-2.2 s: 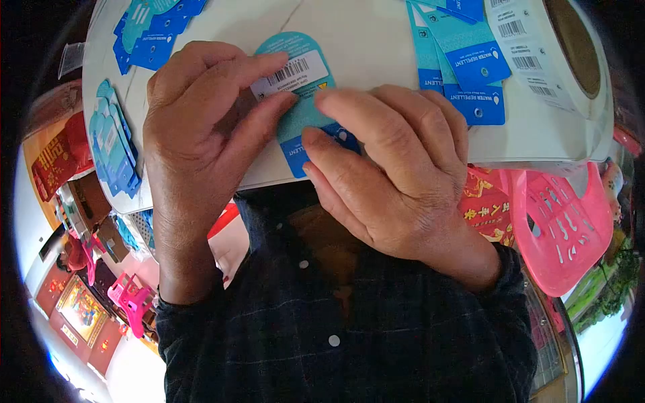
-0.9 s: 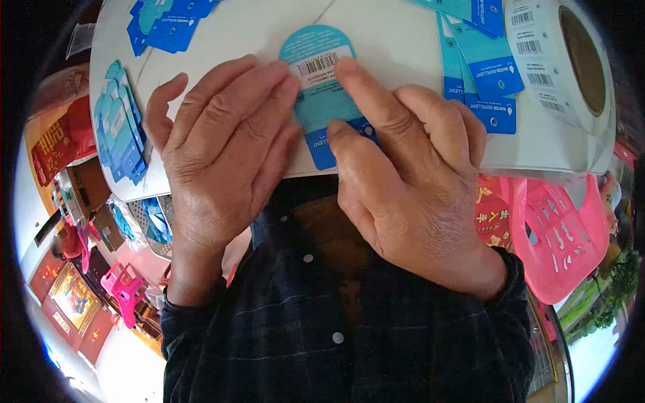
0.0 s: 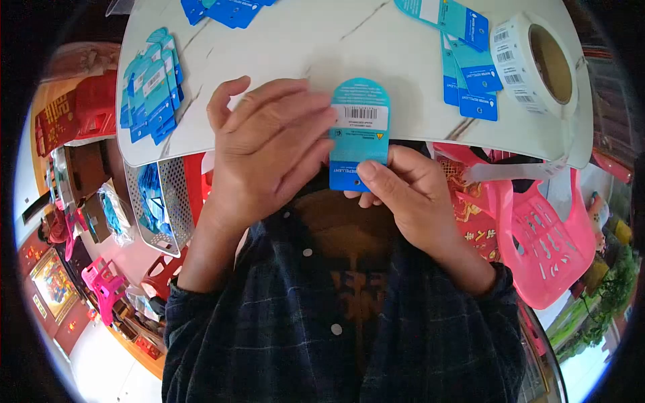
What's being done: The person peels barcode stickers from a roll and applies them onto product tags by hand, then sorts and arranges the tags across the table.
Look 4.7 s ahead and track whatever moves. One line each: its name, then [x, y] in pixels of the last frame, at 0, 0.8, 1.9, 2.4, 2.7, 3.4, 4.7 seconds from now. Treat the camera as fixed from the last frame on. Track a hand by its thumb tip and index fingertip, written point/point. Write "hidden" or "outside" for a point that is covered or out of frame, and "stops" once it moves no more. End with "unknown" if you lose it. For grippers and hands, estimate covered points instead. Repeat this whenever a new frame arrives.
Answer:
teal and blue product tag: [360, 134] [342, 185] [154, 80] stops
teal and blue product tag: [445, 15] [445, 15] [459, 18] [352, 54] [366, 56] [359, 56] [359, 56]
roll of barcode stickers with loose strip: [537, 65] [537, 65] [537, 65] [527, 62] [540, 75] [545, 76] [537, 66]
white barcode sticker: [360, 117] [341, 170] [150, 72] stops
white barcode sticker: hidden hidden hidden [534, 170] [540, 188] [555, 189] [499, 206]
left hand: [320, 140]/[326, 115] [304, 191]/[318, 161] [436, 55]/[446, 22] [330, 69]/[334, 47] [365, 96]/[375, 78] [535, 191]/[558, 180] [478, 184]/[497, 181]
right hand: [360, 170]/[348, 168] [346, 191]/[335, 181] [572, 196]/[573, 177] [527, 177]/[524, 159] [533, 196]/[537, 177] [537, 207]/[551, 188] [494, 227]/[505, 185]

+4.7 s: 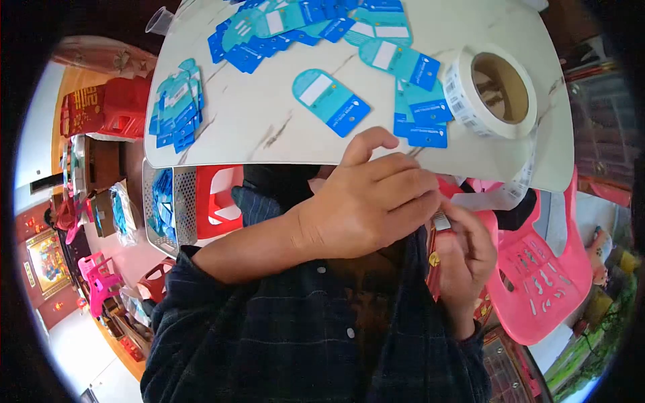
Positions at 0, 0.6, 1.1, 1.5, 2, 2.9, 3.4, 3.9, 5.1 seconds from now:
teal and blue product tag: [331, 102] [331, 102] [331, 102] [331, 102] [318, 115] [317, 116] [318, 117] [315, 117] [301, 143]
white barcode sticker: [440, 220] [317, 219] [291, 221] [278, 187] [288, 118] [315, 108] [313, 107] [315, 108] [306, 126]
left hand: [419, 201]/[433, 196] [310, 225]/[305, 202] [291, 242]/[296, 213] [267, 212]/[265, 187] [269, 137]/[264, 115] [294, 115]/[303, 94] [297, 116]/[305, 94] [277, 120]/[282, 99] [250, 177]/[249, 165]
right hand: [438, 240]/[449, 202] [338, 230]/[333, 213] [308, 239]/[299, 216] [323, 175]/[314, 138] [321, 152]/[313, 130] [318, 153]/[311, 129] [320, 153]/[316, 136] [324, 152]/[319, 141] [309, 180]/[297, 165]

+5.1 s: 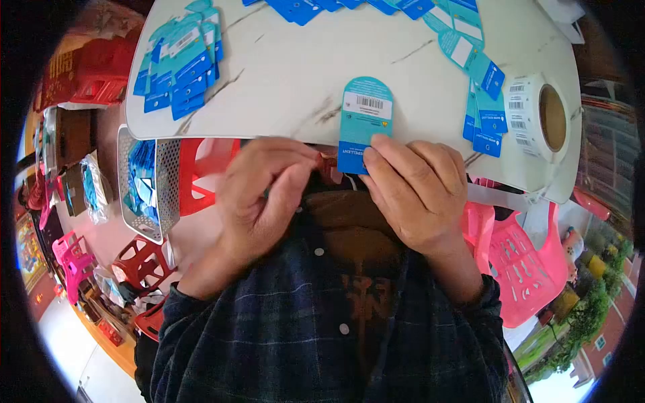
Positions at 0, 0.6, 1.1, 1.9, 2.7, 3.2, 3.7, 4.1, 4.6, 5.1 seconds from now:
teal and blue product tag: [365, 125] [356, 201] [341, 212] [194, 54] stops
teal and blue product tag: [473, 62] [473, 62] [473, 62] [473, 62] [395, 80] [394, 94] [389, 99] stops
roll of barcode stickers with loose strip: [539, 117] [539, 117] [539, 117] [539, 117] [539, 117] [539, 117] [516, 99] [532, 116] [544, 127] [547, 130]
white barcode sticker: [367, 105] [366, 184] [348, 191] [192, 43] stops
white barcode sticker: hidden hidden hidden hidden hidden hidden [518, 194] [527, 203] [534, 207] [535, 213]
white barcode sticker: hidden hidden hidden hidden hidden hidden [527, 183] [537, 189] [542, 190] [542, 195]
left hand: [308, 164]/[308, 148] [327, 226]/[333, 211] [313, 201]/[325, 194] [177, 38]/[166, 21] [375, 106]/[378, 86] [403, 151]/[417, 133] [385, 144]/[399, 138] [486, 207]/[505, 206] [520, 211]/[538, 204] [523, 219]/[541, 207]
right hand: [368, 170]/[367, 154] [359, 219]/[370, 172] [336, 216]/[333, 202] [467, 143]/[485, 122] [467, 139]/[475, 117] [492, 185]/[509, 165] [505, 210]/[507, 198] [512, 225]/[521, 208] [517, 233]/[526, 212] [521, 238]/[531, 216]

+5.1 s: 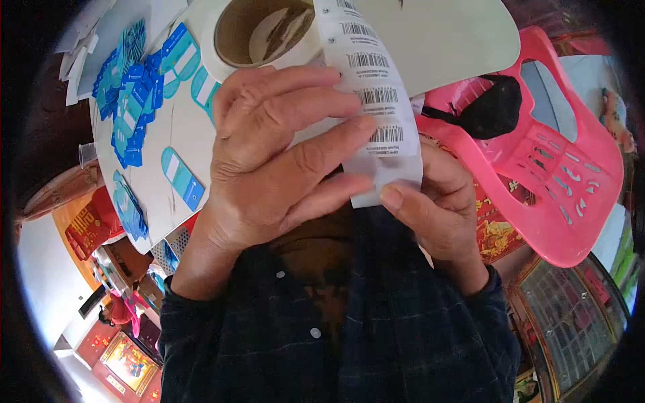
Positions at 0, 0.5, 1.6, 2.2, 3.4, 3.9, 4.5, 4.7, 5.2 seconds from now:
teal and blue product tag: [182, 177] [182, 177] [182, 177] [182, 177] [185, 174] [189, 173] [191, 172] stops
white barcode sticker: [381, 140] [369, 148] [188, 269] [185, 274] [172, 165] [179, 162] [174, 164] stops
left hand: [357, 169]/[365, 128] [341, 168]/[349, 139] [191, 269]/[177, 259] [176, 292]/[165, 263] [172, 182]/[162, 166] [177, 179]/[169, 163] [177, 179]/[170, 162] [173, 180]/[168, 165] [175, 191]/[175, 176]
right hand: [384, 195]/[368, 154] [374, 205]/[352, 160] [195, 284]/[179, 255] [194, 282]/[179, 274] [193, 185]/[185, 178] [194, 186]/[185, 179] [192, 183]/[189, 182] [193, 183]/[190, 184] [194, 185]/[186, 180]

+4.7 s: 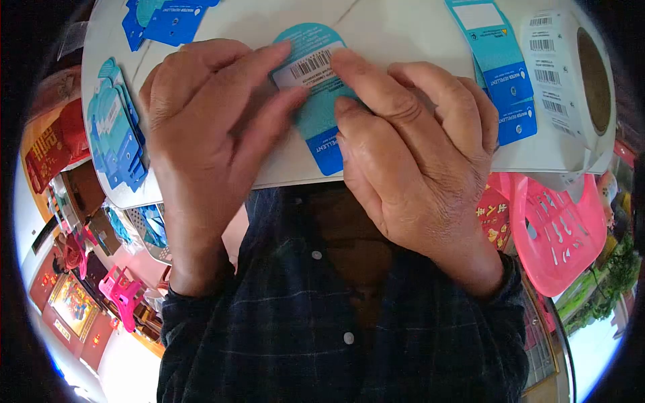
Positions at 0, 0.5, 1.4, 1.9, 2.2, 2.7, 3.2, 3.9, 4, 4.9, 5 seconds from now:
teal and blue product tag: [322, 96] [325, 96] [330, 99] [316, 183] [273, 225] [266, 255] [121, 106] stops
roll of barcode stickers with loose strip: [577, 80] [577, 80] [577, 80] [577, 80] [577, 80] [577, 80] [577, 80] [548, 56] [571, 82] [581, 87] [583, 94]
white barcode sticker: [310, 66] [319, 63] [337, 61] [319, 131] [297, 181] [290, 216] hidden hidden hidden hidden hidden
white barcode sticker: hidden hidden hidden hidden hidden hidden hidden [548, 167] [561, 176] [582, 201] [578, 204]
left hand: [271, 96]/[282, 60] [276, 119]/[292, 89] [281, 127]/[289, 94] [245, 259]/[242, 239] [201, 271]/[202, 243] [210, 272]/[206, 254] [76, 153]/[65, 137] [323, 85]/[318, 16] [472, 175]/[519, 148] [560, 221]/[587, 208] [559, 219]/[585, 204]
right hand: [347, 122]/[354, 125] [349, 127]/[346, 114] [347, 148]/[327, 99] [321, 212]/[302, 196] [271, 267]/[227, 289] [232, 285]/[200, 249] [504, 218]/[512, 182] [524, 213]/[532, 192] [529, 231]/[544, 210] [562, 223]/[573, 189] [561, 224]/[572, 202]

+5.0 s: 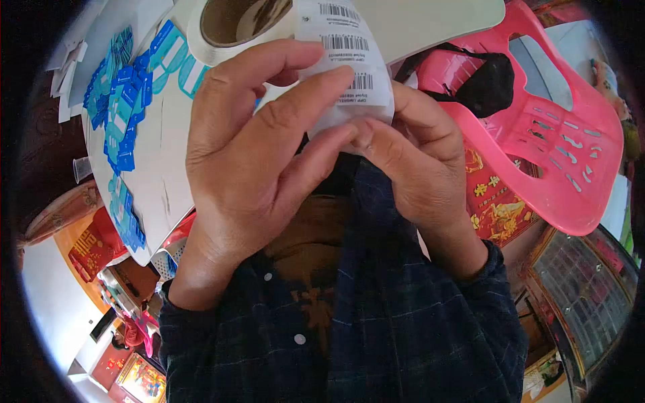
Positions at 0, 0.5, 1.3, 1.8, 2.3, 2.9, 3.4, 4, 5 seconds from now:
roll of barcode stickers with loose strip: [245, 24] [245, 30] [258, 17] stops
white barcode sticker: [353, 89] [355, 107] [279, 205] [230, 253] [202, 270] [211, 292] [216, 277] [208, 278] [149, 278]
left hand: [333, 132]/[341, 82] [326, 133]/[344, 101] [262, 209]/[255, 201] [235, 267]/[220, 241] [209, 276]/[204, 260] [216, 291]/[211, 281] [216, 283]/[213, 274] [211, 284]/[210, 276] [156, 282]/[144, 275]
right hand: [351, 132]/[338, 97] [353, 156]/[335, 104] [285, 225]/[276, 199] [235, 257]/[229, 248] [212, 278]/[200, 271] [220, 315]/[214, 292] [312, 137]/[324, 126] [237, 52]/[266, 62] [346, 38]/[328, 44]

